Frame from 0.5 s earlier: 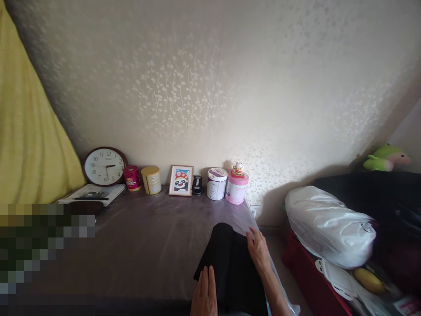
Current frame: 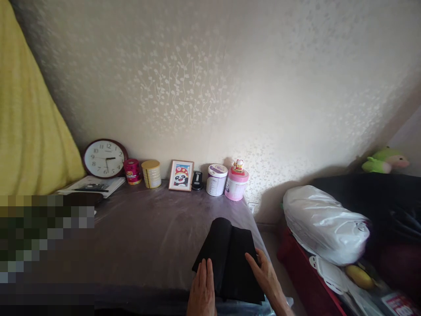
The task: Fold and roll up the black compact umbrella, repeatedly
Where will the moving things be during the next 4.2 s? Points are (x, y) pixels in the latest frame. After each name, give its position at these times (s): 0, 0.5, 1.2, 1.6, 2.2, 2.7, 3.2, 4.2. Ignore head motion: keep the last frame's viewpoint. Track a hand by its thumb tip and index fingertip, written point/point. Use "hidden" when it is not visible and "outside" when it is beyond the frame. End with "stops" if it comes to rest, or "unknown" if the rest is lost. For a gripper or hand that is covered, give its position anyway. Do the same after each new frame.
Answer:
left hand: (199, 294)/(210, 261) (202, 294)/(208, 263) (201, 295)/(203, 273) (211, 290)/(211, 263) (209, 294)/(211, 260) (209, 293)/(209, 260) (207, 301)/(208, 258) (202, 302)/(207, 258)
right hand: (248, 253)/(249, 250) (221, 237)/(221, 239) (208, 243)/(204, 242) (207, 247)/(201, 250) (213, 228)/(207, 228) (216, 231)/(211, 229) (251, 238)/(250, 235) (242, 233)/(239, 240)

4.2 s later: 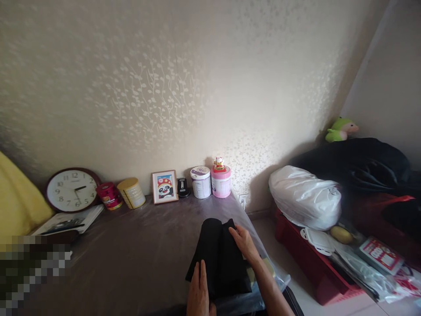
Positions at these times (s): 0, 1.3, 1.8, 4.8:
left hand: (204, 307)/(203, 263) (206, 295)/(206, 274) (202, 295)/(207, 263) (199, 299)/(198, 258)
right hand: (230, 228)/(230, 235) (200, 245)/(194, 244) (203, 245)/(196, 245) (236, 229)/(235, 236)

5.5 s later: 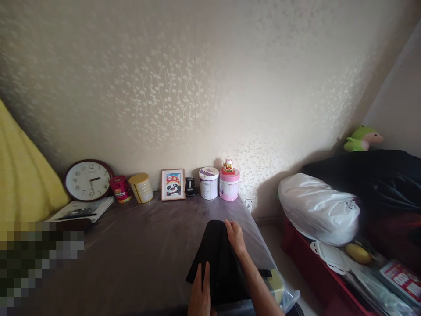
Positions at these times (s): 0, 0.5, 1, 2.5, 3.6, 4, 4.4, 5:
black compact umbrella: (217, 262) (215, 261) (213, 261) (215, 262) (210, 260) stops
left hand: (206, 314)/(206, 265) (205, 309)/(207, 273) (205, 301)/(213, 266) (201, 300)/(203, 262) (202, 311)/(204, 265) (202, 305)/(202, 267) unknown
right hand: (227, 219)/(225, 227) (212, 224)/(211, 226) (206, 234)/(202, 241) (236, 232)/(234, 241) (213, 221)/(211, 224) (203, 229)/(202, 232) (199, 240)/(196, 245) (201, 242)/(195, 244)

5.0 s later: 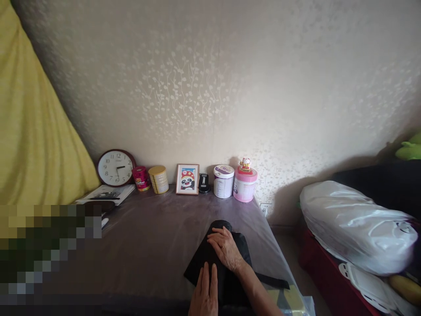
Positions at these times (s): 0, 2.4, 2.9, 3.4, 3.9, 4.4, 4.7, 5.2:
black compact umbrella: (219, 262) (229, 258) (230, 259) (229, 261) (229, 259) (228, 260) (228, 260) (229, 256)
left hand: (202, 301)/(214, 267) (214, 293)/(207, 258) (214, 297)/(207, 259) (218, 300)/(210, 258) (215, 302)/(211, 261) (214, 299)/(219, 260) (207, 300)/(215, 261) (217, 290)/(217, 264)

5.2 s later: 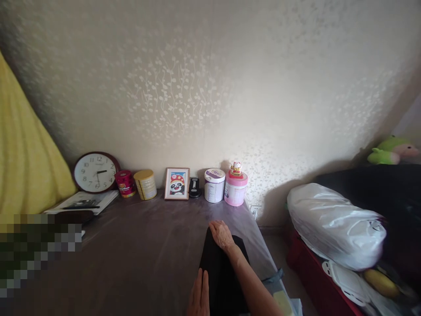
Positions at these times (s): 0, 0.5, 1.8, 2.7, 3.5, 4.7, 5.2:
left hand: (207, 303)/(207, 274) outside/(205, 274) outside/(204, 275) (197, 315)/(194, 276) outside/(201, 276) (203, 312)/(201, 272) (204, 314)/(200, 273)

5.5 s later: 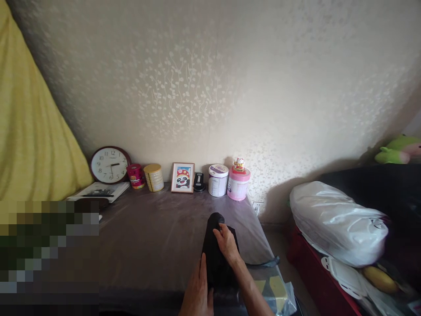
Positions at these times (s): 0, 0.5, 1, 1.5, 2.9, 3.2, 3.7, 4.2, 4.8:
right hand: (216, 229)/(216, 225) (209, 232)/(210, 227) (207, 234)/(204, 241) (205, 238)/(201, 242) (235, 229)/(232, 231) (229, 233)/(230, 230) (215, 233)/(216, 224) (207, 237)/(205, 232) (206, 239)/(200, 238)

